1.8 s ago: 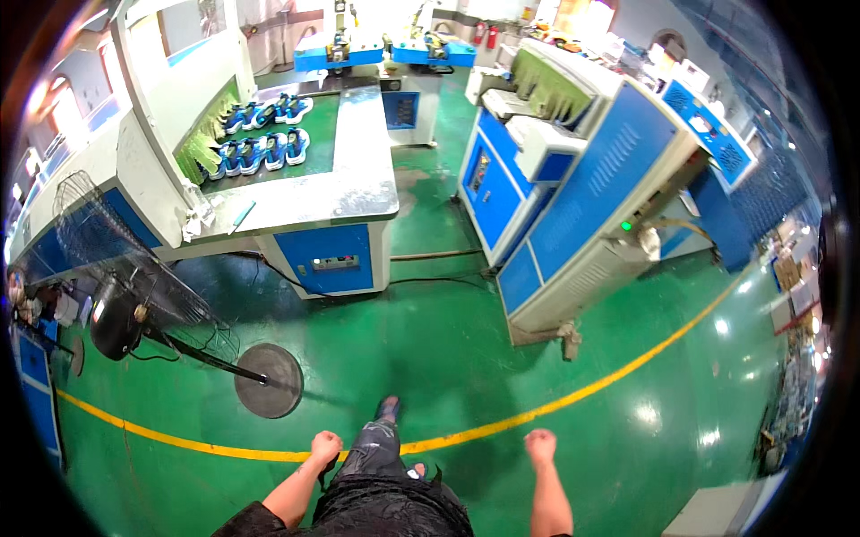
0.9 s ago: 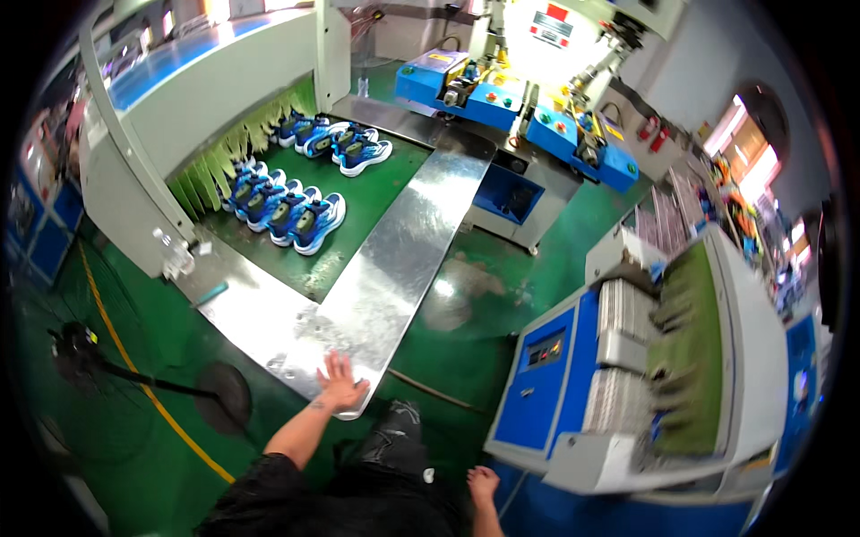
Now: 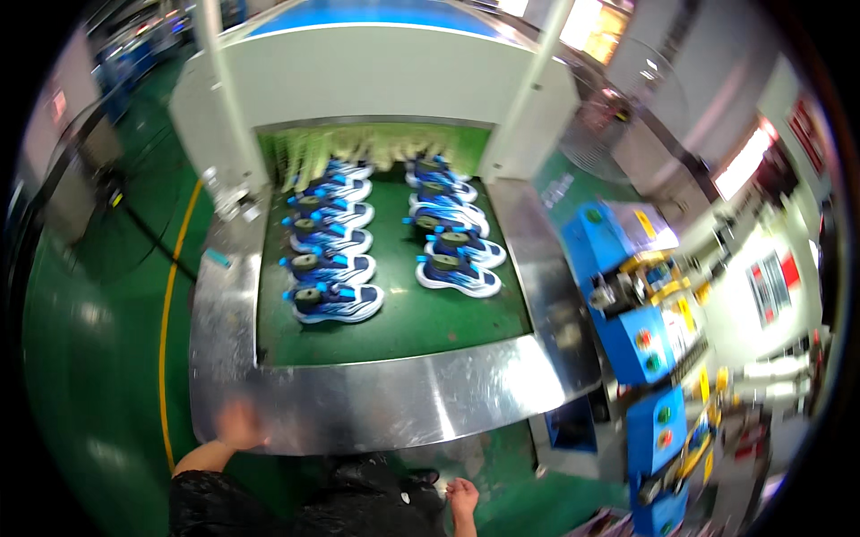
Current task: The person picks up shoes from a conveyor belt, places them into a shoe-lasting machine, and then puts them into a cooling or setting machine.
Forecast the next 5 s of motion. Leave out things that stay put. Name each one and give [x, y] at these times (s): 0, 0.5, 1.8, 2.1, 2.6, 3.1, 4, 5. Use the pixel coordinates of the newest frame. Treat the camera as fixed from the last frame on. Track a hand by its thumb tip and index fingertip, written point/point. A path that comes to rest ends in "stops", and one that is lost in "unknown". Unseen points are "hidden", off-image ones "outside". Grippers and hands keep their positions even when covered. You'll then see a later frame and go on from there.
blue and white sneaker: hidden hidden [700, 427] [700, 427] [682, 420] [682, 433] [575, 428] [521, 361]
blue and white sneaker: [336, 302] [336, 302] [542, 335] [667, 473] [662, 512] [703, 444] [714, 415] [714, 415]
left hand: [269, 435]/[254, 410] [296, 360]/[279, 350] [535, 361]/[533, 336] [668, 451]/[664, 424] [681, 427]/[687, 404] [671, 447]/[659, 421] [564, 424]/[554, 424] [449, 389]/[432, 364]
right hand: [455, 479]/[454, 479] [448, 343]/[453, 322] [558, 407]/[567, 369] [652, 501]/[647, 493] outside/[638, 536] [705, 445]/[695, 445] [684, 426]/[698, 424] [564, 360]/[561, 333]

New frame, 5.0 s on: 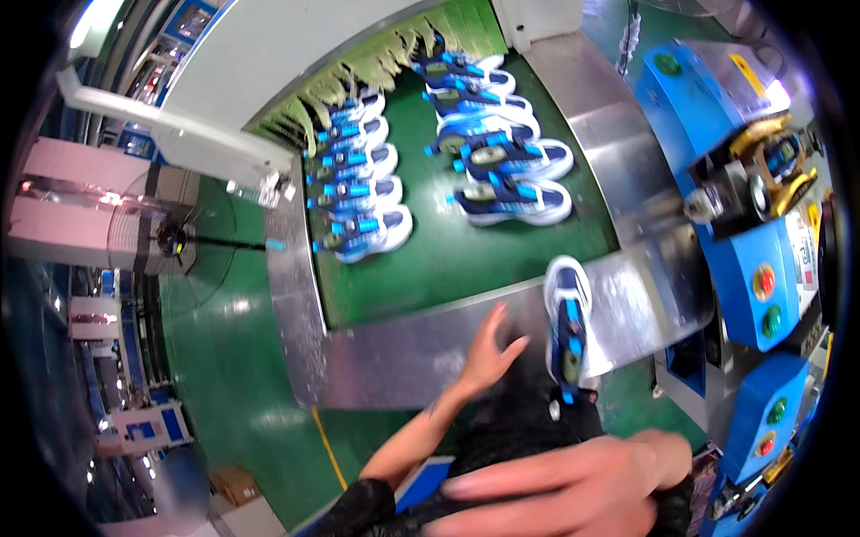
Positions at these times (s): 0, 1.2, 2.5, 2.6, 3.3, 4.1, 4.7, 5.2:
blue and white sneaker: [568, 326] [568, 326] [568, 326] [568, 326] [568, 326] [576, 292] outside outside
blue and white sneaker: [782, 156] [782, 156] [562, 130] [541, 154] [657, 232] [499, 361] outside outside
blue and white sneaker: [513, 201] [603, 328] [768, 150] [766, 157] [810, 156] stops
left hand: [522, 339]/[504, 305] [567, 383]/[577, 297] [531, 142]/[525, 138] [518, 168]/[515, 173] [615, 253]/[610, 235] [458, 316]/[483, 307] [579, 495]/[585, 485] outside
right hand: [410, 518]/[393, 489] [579, 418]/[631, 339] [761, 139]/[785, 158] [766, 145]/[785, 158] [740, 336]/[772, 304] [556, 333]/[596, 314] outside outside

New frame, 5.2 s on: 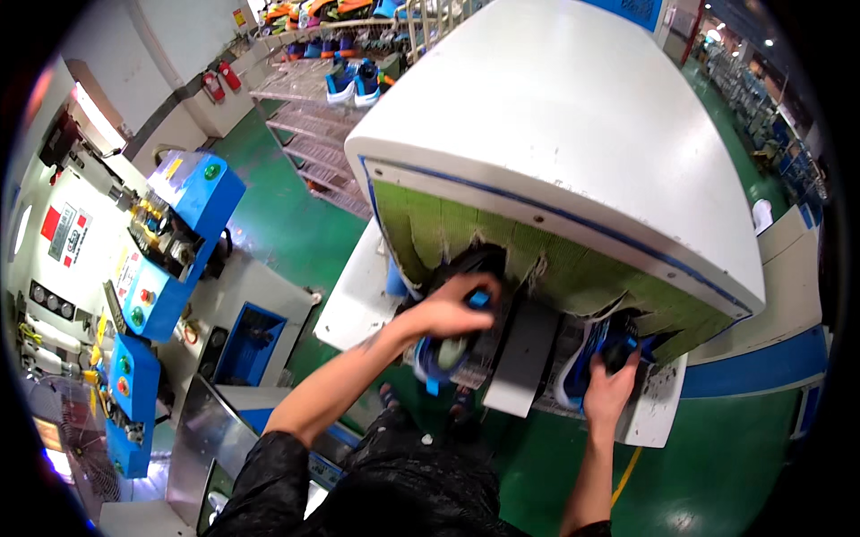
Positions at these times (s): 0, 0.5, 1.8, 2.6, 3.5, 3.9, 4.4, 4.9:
blue and white sneaker: [139, 220] [139, 220] [139, 220] [177, 205] [175, 375] [190, 359] [159, 372] [188, 461]
blue and white sneaker: outside outside [177, 508] [231, 172] [160, 212] [159, 208] [142, 170] [142, 170]
left hand: [487, 316]/[491, 302] [298, 483]/[290, 482] [187, 519]/[193, 505] [188, 210]/[171, 217] [199, 385]/[212, 400] [205, 387]/[215, 392] [182, 399]/[194, 404] [224, 436]/[219, 464]
right hand: [602, 355]/[635, 339] [276, 428]/[269, 412] [203, 507]/[175, 489] [268, 158]/[272, 165] [170, 221]/[173, 204] [170, 210]/[173, 191] [148, 342]/[140, 335] [175, 405]/[174, 404]

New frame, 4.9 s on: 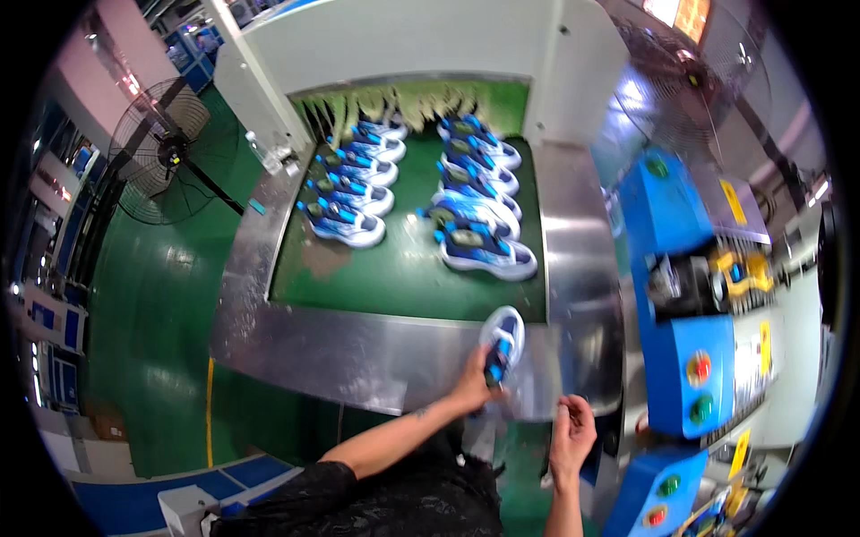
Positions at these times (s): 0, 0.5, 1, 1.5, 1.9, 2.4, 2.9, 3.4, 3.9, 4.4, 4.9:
blue and white sneaker: [501, 346] [538, 316] [538, 316] [538, 316] [538, 316] [538, 316] [538, 316] [538, 316] [538, 316] [488, 351] outside
blue and white sneaker: [718, 236] [718, 236] [718, 236] [718, 236] [729, 245] [701, 210] [527, 218] [575, 255] [636, 417] [374, 343] [322, 488]
blue and white sneaker: [486, 252] [518, 249] [392, 223] [600, 354] [712, 319] [738, 286] [725, 265] [745, 255] [745, 255] hidden hidden
left hand: [502, 388]/[486, 344] [349, 307]/[351, 302] [350, 212]/[403, 237] [591, 344]/[585, 313] [730, 251]/[724, 218] [676, 182]/[668, 184] [508, 213]/[503, 228] [531, 281]/[528, 258] [641, 498]/[626, 406] [357, 286]/[377, 300] [382, 422]/[412, 441]
right hand: [558, 410]/[564, 399] [518, 257]/[518, 226] [413, 239]/[403, 197] [624, 414]/[637, 379] [713, 382]/[704, 370] [749, 303]/[736, 309] [726, 255]/[746, 267] [696, 359]/[729, 334] [628, 451]/[581, 425] [466, 382]/[506, 385] outside

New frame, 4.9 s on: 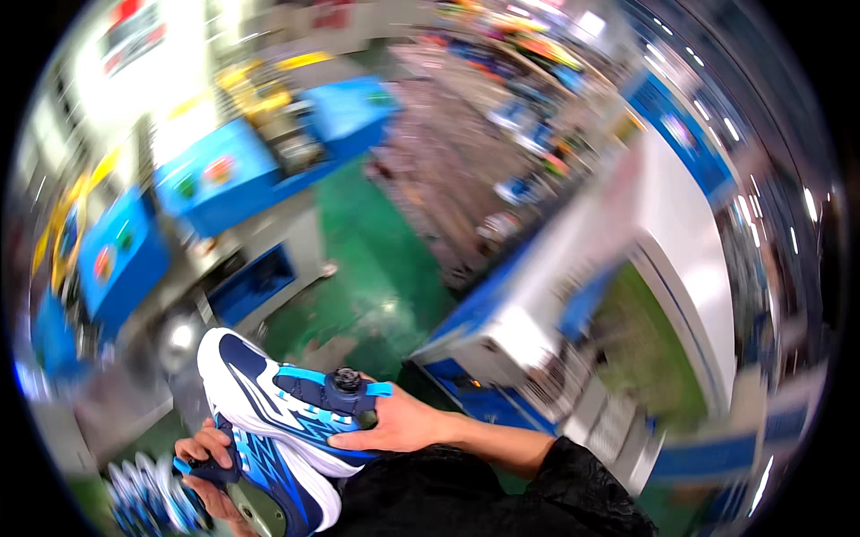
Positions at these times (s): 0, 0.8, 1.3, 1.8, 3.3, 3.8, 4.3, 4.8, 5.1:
blue and white sneaker: [289, 396] [657, 423] hidden hidden hidden hidden hidden hidden hidden
blue and white sneaker: [275, 483] [607, 383] hidden hidden hidden hidden hidden hidden hidden
blue and white sneaker: hidden hidden hidden hidden [342, 173] [360, 208] [300, 419] [301, 372] [305, 379]
blue and white sneaker: outside outside outside outside [477, 217] [412, 162] [355, 143] [352, 136] [339, 115]
left hand: [180, 477]/[200, 453] [613, 475]/[627, 454] outside outside [354, 174]/[325, 161] [357, 254]/[328, 247] [321, 442]/[318, 441] [290, 402]/[291, 400] [295, 401]/[302, 400]
right hand: [336, 440]/[318, 393] [601, 424]/[595, 419] [270, 529]/[263, 528] outside [491, 245]/[481, 246] [427, 159]/[415, 171] [343, 154]/[355, 138] [349, 157]/[360, 139] [276, 260]/[268, 233]

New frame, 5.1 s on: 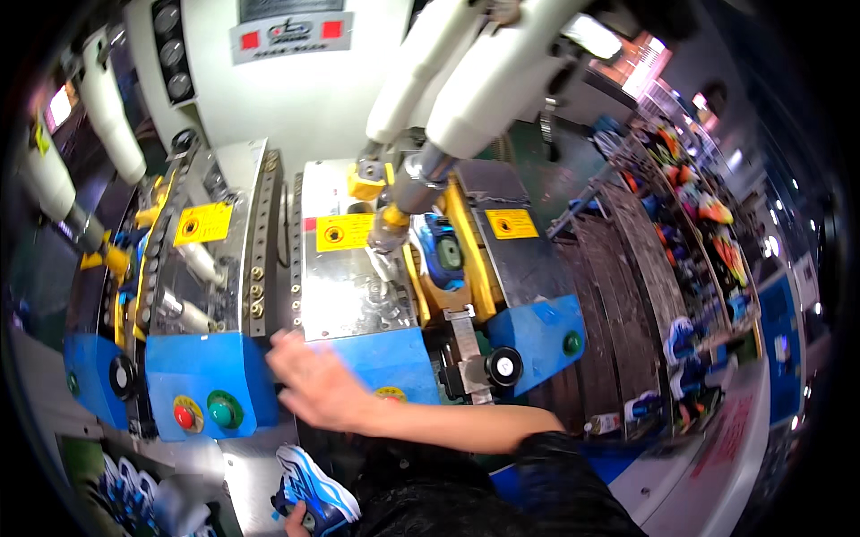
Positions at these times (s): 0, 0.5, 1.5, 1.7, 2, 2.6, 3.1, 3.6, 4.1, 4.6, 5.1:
blue and white sneaker: [316, 491] outside [238, 532] stops
blue and white sneaker: hidden hidden [139, 268] [139, 268] [139, 268] [131, 274] [115, 280] [147, 506] [145, 488] [219, 532] outside
blue and white sneaker: [184, 527] [184, 527] outside hidden hidden [164, 444] [128, 366] [140, 273] [124, 273] [124, 273] hidden
left hand: [300, 501]/[307, 495] outside unknown
right hand: [304, 385]/[298, 349] outside outside unknown

